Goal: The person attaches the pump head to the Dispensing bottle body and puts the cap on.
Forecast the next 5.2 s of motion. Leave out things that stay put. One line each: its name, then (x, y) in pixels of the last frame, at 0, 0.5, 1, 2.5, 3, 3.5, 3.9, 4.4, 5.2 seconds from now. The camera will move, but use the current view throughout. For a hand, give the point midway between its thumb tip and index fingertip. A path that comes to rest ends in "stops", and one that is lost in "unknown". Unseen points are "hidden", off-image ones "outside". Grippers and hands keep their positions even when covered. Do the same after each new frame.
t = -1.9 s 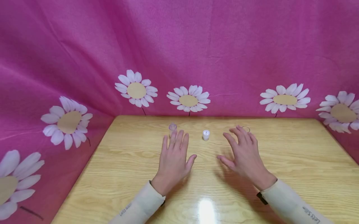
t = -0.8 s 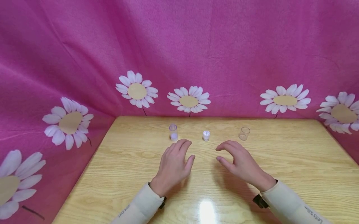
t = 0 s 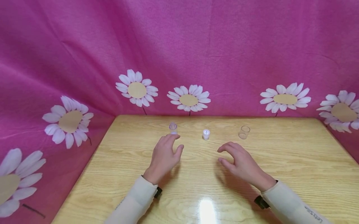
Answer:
left hand: (184, 140) (178, 136) (174, 131) (176, 126) (179, 128) (178, 128) (178, 128) (177, 127) (183, 129)

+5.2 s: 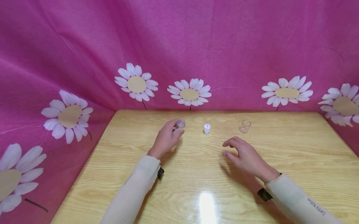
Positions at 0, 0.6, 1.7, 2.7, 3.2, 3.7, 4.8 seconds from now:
clear dispensing bottle body: (179, 127) (181, 131) (190, 138) stops
left hand: (184, 125) (186, 130) (194, 137) stops
right hand: (223, 148) (223, 147) (224, 146) (221, 132) (216, 127) (215, 126) (207, 128)

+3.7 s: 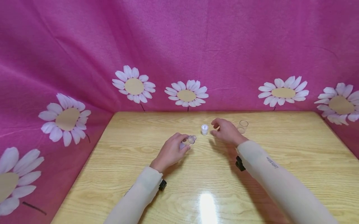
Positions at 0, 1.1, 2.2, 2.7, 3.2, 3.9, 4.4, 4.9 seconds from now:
white pump head: (204, 129) (204, 130) (208, 128) (209, 128) (212, 128) (211, 133) (210, 134) (207, 136)
left hand: (191, 140) (191, 141) (191, 139) (191, 139) (192, 138) (194, 139) (197, 140) (199, 140)
right hand: (212, 127) (204, 129) (208, 128) (209, 128) (211, 128) (209, 131) (207, 134) (206, 135)

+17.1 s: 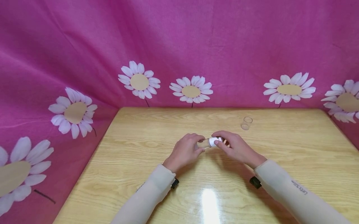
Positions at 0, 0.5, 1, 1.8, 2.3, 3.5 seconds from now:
clear dispensing bottle body: (204, 144) (201, 142) (197, 130) (208, 125) stops
white pump head: (215, 142) (212, 135) (203, 123) (208, 114) stops
left hand: (206, 143) (204, 141) (200, 128) (211, 120) (211, 121) (212, 123)
right hand: (214, 138) (218, 135) (218, 137) (221, 140) (224, 141) (244, 119)

